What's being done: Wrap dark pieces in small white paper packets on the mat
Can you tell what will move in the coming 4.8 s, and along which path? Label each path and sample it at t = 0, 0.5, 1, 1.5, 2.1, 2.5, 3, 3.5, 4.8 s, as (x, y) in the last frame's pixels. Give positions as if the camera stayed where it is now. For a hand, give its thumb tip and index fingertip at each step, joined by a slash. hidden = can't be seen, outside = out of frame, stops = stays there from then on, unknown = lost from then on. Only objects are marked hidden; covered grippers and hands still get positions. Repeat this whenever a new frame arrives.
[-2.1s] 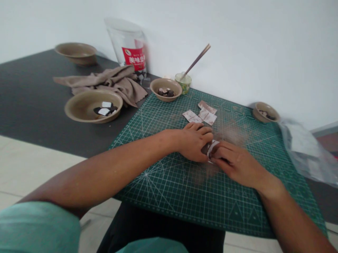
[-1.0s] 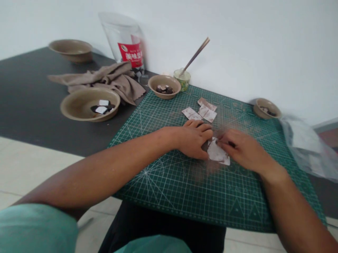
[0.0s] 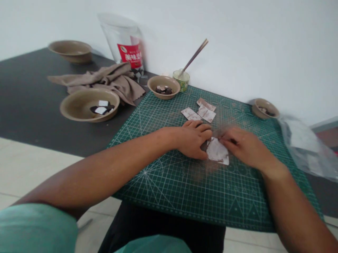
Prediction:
right hand: (223, 148)/(223, 152) (222, 155)/(221, 160) (223, 150)/(223, 154) (220, 152)/(221, 156) (219, 152)/(219, 156) (221, 147)/(222, 151) (219, 151)/(220, 155) (221, 149)/(223, 153) (220, 151)/(222, 156)

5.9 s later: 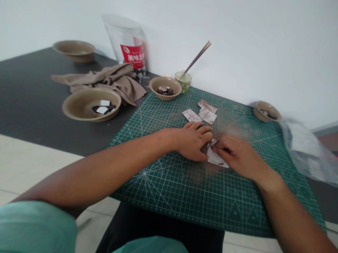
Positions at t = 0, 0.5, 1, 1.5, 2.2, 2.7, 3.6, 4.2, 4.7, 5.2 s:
small dark disc: hidden (230, 136) (234, 132) (233, 135) (235, 136) (238, 141) hidden hidden (237, 132) (233, 133)
left hand: (207, 160)/(211, 142) (227, 144)/(225, 133) (229, 136)/(235, 131) (237, 143)/(242, 137) (248, 154)/(234, 145) (249, 140)/(233, 142) (220, 115)/(220, 122) (223, 126)/(224, 123) (233, 138)/(239, 130) (231, 139)/(237, 132)
right hand: (221, 150)/(222, 154) (236, 136)/(237, 140) (242, 131)/(237, 135) (241, 136)/(238, 136) (244, 143)/(237, 142) (245, 141)/(237, 138) (258, 127)/(255, 128) (245, 128)/(243, 129) (246, 129)/(241, 134) (241, 131)/(236, 133)

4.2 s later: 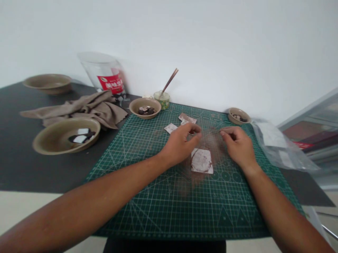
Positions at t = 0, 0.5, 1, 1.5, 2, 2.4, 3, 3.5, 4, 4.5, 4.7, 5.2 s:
white sandpaper square: (202, 161) (202, 161) (202, 161) (202, 161) (202, 161) (202, 161) (209, 153) (208, 149) (208, 148) (211, 143) (208, 143) (205, 156)
small dark disc: hidden (212, 140) (209, 142) (207, 144) (206, 137) (196, 132) (190, 125) stops
left hand: (201, 136)/(201, 133) (209, 146)/(213, 138) (208, 147)/(212, 139) (208, 148)/(212, 143) (205, 142)/(206, 134) (199, 135)/(198, 130) (193, 128)/(192, 124) stops
right hand: (222, 134)/(220, 135) (217, 137)/(215, 141) (214, 139)/(211, 141) (210, 143)/(211, 143) (213, 145)/(210, 143) (209, 165)/(202, 147) (220, 151)/(215, 147) (214, 153)/(210, 152) (213, 151)/(211, 153) (213, 148)/(211, 148) (214, 149)/(210, 148) (220, 160)/(212, 164)

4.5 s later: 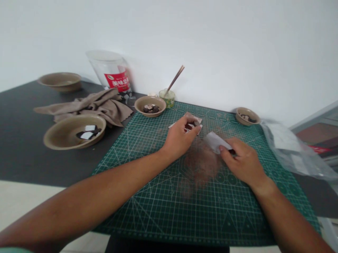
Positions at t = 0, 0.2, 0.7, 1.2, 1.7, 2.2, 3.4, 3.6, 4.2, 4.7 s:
white sandpaper square: (217, 143) (214, 144) (211, 157) (224, 125) (219, 108) (211, 116) stops
small dark disc: (195, 124) (195, 124) (194, 122) (205, 133) (213, 149) (215, 156) (210, 141) (212, 145) hidden hidden
brown-stained sandpaper piece: (194, 117) (194, 117) (194, 117) (194, 117) (194, 117) (194, 117) (218, 123) (221, 124) (215, 136) (208, 150)
left hand: (199, 127)/(198, 123) (199, 127)/(198, 123) (197, 126)/(196, 122) (205, 139)/(206, 134) (213, 155)/(217, 150) (214, 162)/(219, 157) (210, 147)/(214, 140) (211, 150)/(216, 143) (209, 138)/(207, 134) (211, 142)/(211, 136)
right hand: (219, 149)/(217, 149) (220, 150)/(216, 149) (226, 162)/(218, 166) (237, 131)/(236, 129) (221, 114)/(222, 119) (199, 120)/(205, 123) (230, 134)/(227, 132) (231, 133)/(228, 130) (226, 139)/(225, 139) (216, 146)/(219, 145)

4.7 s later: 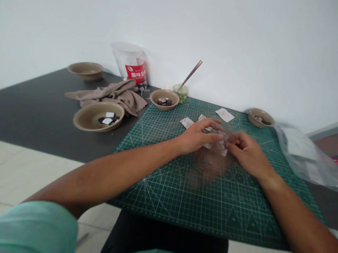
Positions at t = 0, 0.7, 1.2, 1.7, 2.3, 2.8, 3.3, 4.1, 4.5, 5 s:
brown-stained sandpaper piece: (218, 146) (207, 166) (207, 166) (207, 166) (210, 165) (212, 163) stops
left hand: (223, 138)/(223, 133) (225, 150)/(226, 141) (226, 153)/(224, 141) (226, 153)/(223, 139) (211, 162)/(213, 152) (210, 158)/(210, 146) (211, 162)/(212, 149) (211, 164)/(210, 151) (210, 165)/(209, 151) (208, 166)/(208, 149)
right hand: (226, 144)/(229, 143) (230, 143)/(227, 135) (230, 147)/(224, 138) (227, 147)/(225, 138) (229, 149)/(226, 143) (217, 155)/(215, 154) (214, 158)/(212, 158) stops

